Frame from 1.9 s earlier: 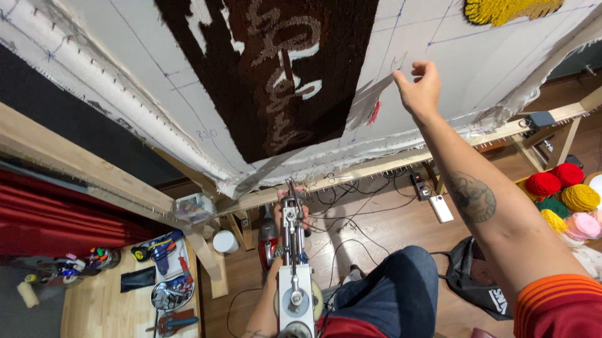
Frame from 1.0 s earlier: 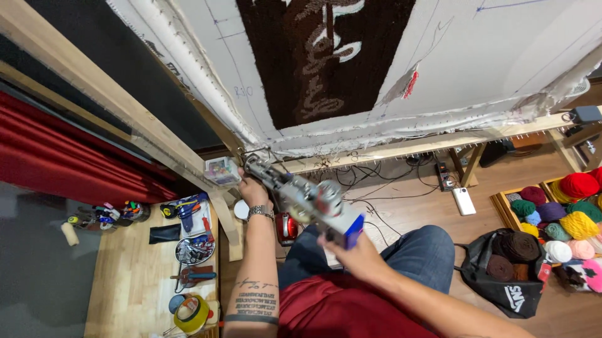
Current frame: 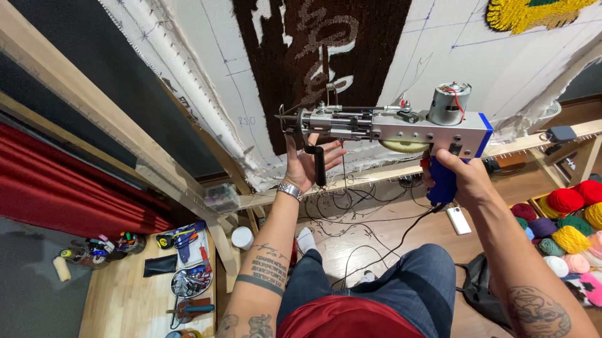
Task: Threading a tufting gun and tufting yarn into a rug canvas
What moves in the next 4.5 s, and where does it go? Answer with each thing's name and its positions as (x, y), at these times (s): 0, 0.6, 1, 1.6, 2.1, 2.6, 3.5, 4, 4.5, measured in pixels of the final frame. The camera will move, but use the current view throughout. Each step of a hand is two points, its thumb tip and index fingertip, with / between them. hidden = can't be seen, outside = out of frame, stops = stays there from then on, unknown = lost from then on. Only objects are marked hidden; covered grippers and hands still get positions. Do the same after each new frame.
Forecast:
silver and blue tufting gun: (409, 131) (435, 124) (452, 129) (472, 132) (476, 133) (478, 130) (478, 128) (449, 123) (386, 137)
strand of dark brown yarn: (343, 167) (327, 179) (326, 173) (325, 174) (323, 176) (324, 176) (326, 176) (387, 156) (349, 168)
left hand: (287, 137)/(321, 128) (293, 178)/(302, 173) (316, 200)/(296, 187) (311, 212)/(290, 196) (305, 219)/(283, 203) (307, 220)/(285, 203) (307, 222)/(285, 205) (362, 155)/(354, 146) (339, 143)/(343, 152)
right hand: (436, 153)/(433, 158) (469, 149)/(457, 146) (490, 156)/(474, 150) (510, 159)/(490, 154) (516, 161)/(493, 151) (518, 159)/(494, 151) (521, 157)/(496, 148) (486, 153)/(474, 145) (409, 174)/(417, 164)

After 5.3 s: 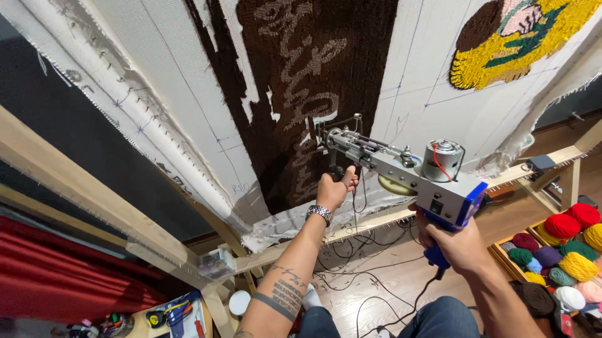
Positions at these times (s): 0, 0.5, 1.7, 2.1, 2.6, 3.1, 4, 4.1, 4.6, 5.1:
silver and blue tufting gun: (409, 178) (387, 174) (363, 161) (359, 166) (358, 166) (359, 161) (365, 160) (370, 163) (401, 172) (391, 174)
strand of dark brown yarn: (356, 202) (336, 202) (332, 199) (329, 201) (320, 198) (317, 197) (332, 194) (336, 195) (342, 201) (340, 204)
left hand: (356, 167)/(355, 177) (341, 166)/(340, 175) (333, 155)/(325, 169) (329, 153)/(321, 159) (319, 151)/(311, 166) (323, 145)/(311, 160) (328, 150)/(319, 159) (329, 158)/(328, 158) (351, 162)/(359, 166) (345, 177)/(352, 180)
right hand: (417, 218)/(422, 220) (386, 208)/(392, 213) (358, 193)/(358, 189) (355, 200)/(351, 194) (352, 199)/(349, 196) (354, 195)/(351, 193) (358, 190)/(358, 198) (363, 193)/(364, 201) (405, 214)/(398, 199) (396, 215)/(389, 200)

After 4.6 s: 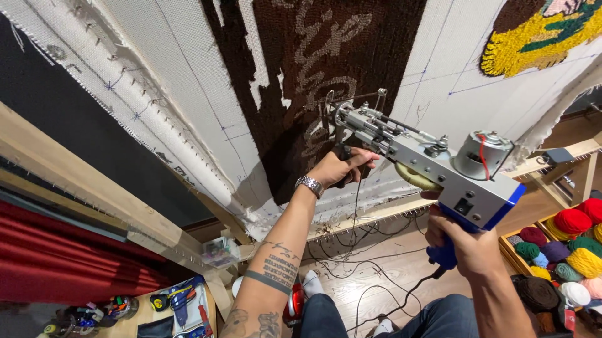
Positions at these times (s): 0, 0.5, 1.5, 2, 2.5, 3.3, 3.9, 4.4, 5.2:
silver and blue tufting gun: (427, 167) (414, 167) (373, 150) (381, 155) (383, 153) (392, 161) (439, 170) (413, 170) (397, 161)
strand of dark brown yarn: (357, 195) (354, 198) (342, 192) (348, 187) (348, 179) (357, 185) (373, 192) (354, 198) (354, 191)
left hand: (370, 154)/(377, 158) (362, 169)/(368, 172) (343, 148)/(340, 146) (348, 146)/(343, 147) (347, 137)/(339, 144) (353, 143)/(350, 148) (384, 158)/(381, 171) (367, 171)/(364, 178) (363, 162)/(361, 156)
right hand: (433, 215)/(423, 197) (421, 215)/(413, 198) (376, 185)/(386, 180) (379, 194)/(377, 193) (379, 190)/(375, 188) (394, 197)/(390, 191) (441, 219)/(434, 204) (421, 214)/(421, 210) (402, 199)/(407, 212)

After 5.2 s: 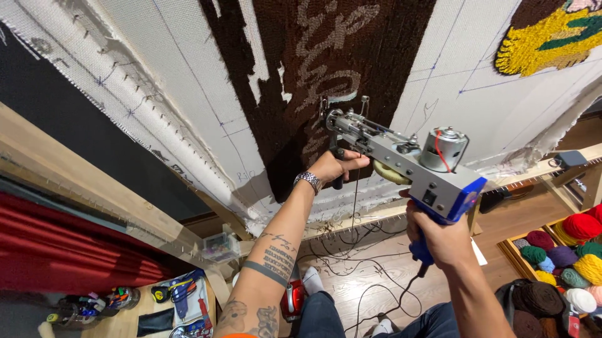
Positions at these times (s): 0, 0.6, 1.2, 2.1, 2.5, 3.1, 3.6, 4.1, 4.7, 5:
silver and blue tufting gun: (403, 164) (385, 160) (387, 155) (418, 172) (446, 179) (429, 205) (343, 179) (299, 175) (363, 178) (396, 171)
strand of dark brown yarn: (357, 192) (351, 189) (350, 183) (365, 188) (367, 199) (385, 230) (339, 215) (308, 221) (334, 222) (344, 218)
left hand: (366, 163)/(364, 157) (349, 151)/(345, 146) (350, 143)/(345, 139) (371, 155)/(362, 171) (386, 161)/(391, 164) (373, 187)/(368, 198) (302, 185)/(294, 185) (266, 186)/(259, 198) (315, 179)/(308, 183) (337, 174)/(332, 181)
right hand: (406, 206)/(411, 220) (385, 207)/(380, 204) (390, 203)/(386, 201) (421, 218)/(420, 206) (450, 229)/(442, 215) (398, 226)/(392, 219) outside outside (481, 226)/(461, 180) (447, 246)/(429, 215)

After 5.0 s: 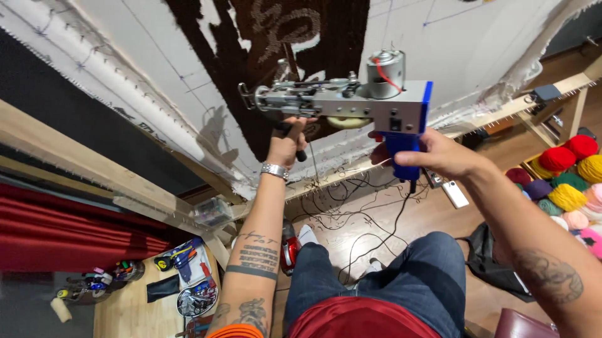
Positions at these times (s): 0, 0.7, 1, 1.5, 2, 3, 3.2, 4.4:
silver and blue tufting gun: (353, 105) (387, 119) (375, 111) (369, 109) (368, 107) (371, 108) (370, 108) (348, 103)
strand of dark brown yarn: (313, 161) (329, 147) (324, 144) (322, 141) (323, 141) (324, 141) (323, 141) (320, 131)
left hand: (302, 120)/(298, 127) (340, 112)/(336, 111) (331, 106)/(326, 105) (329, 104)/(324, 102) (331, 105)/(325, 104) (329, 106)/(326, 106) (329, 104)/(325, 105) (317, 90)/(314, 97)
right hand: (396, 164)/(381, 140) (388, 155)/(395, 164) (376, 145)/(381, 155) (368, 138)/(372, 151) (365, 137)/(366, 151) (367, 136)/(370, 151) (366, 135)/(369, 151) (342, 130)/(350, 155)

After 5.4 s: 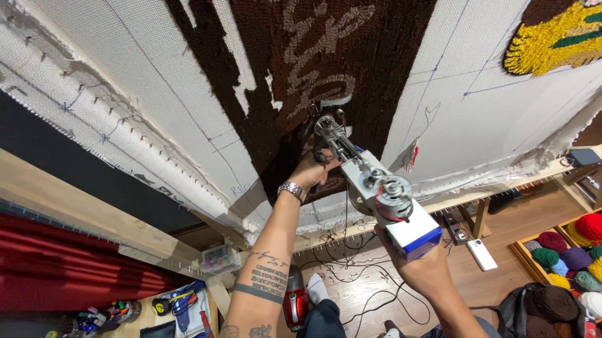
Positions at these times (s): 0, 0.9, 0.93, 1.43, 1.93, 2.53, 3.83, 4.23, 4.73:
silver and blue tufting gun: (372, 183) (379, 180) (379, 179) (382, 179) (382, 178) (415, 188) (439, 210) (425, 213) (411, 214)
strand of dark brown yarn: (347, 202) (347, 205) (346, 205) (361, 214) (359, 216) (362, 202) (368, 217) (360, 228) (352, 227)
left hand: (340, 161)/(341, 160) (314, 141)/(331, 137) (320, 143)/(330, 138) (308, 146)/(336, 155) (334, 148)/(329, 149) (364, 168)/(371, 167) (320, 150)/(318, 147) (364, 199)/(350, 191) (361, 198)/(356, 196)
right hand: (379, 235)/(388, 210) (374, 229)/(375, 229) (374, 228)/(375, 229) (374, 223)/(381, 241) (372, 220)/(379, 240) (418, 237)/(425, 243) (445, 261)/(455, 269) (435, 266)/(440, 266) (420, 266)/(424, 265)

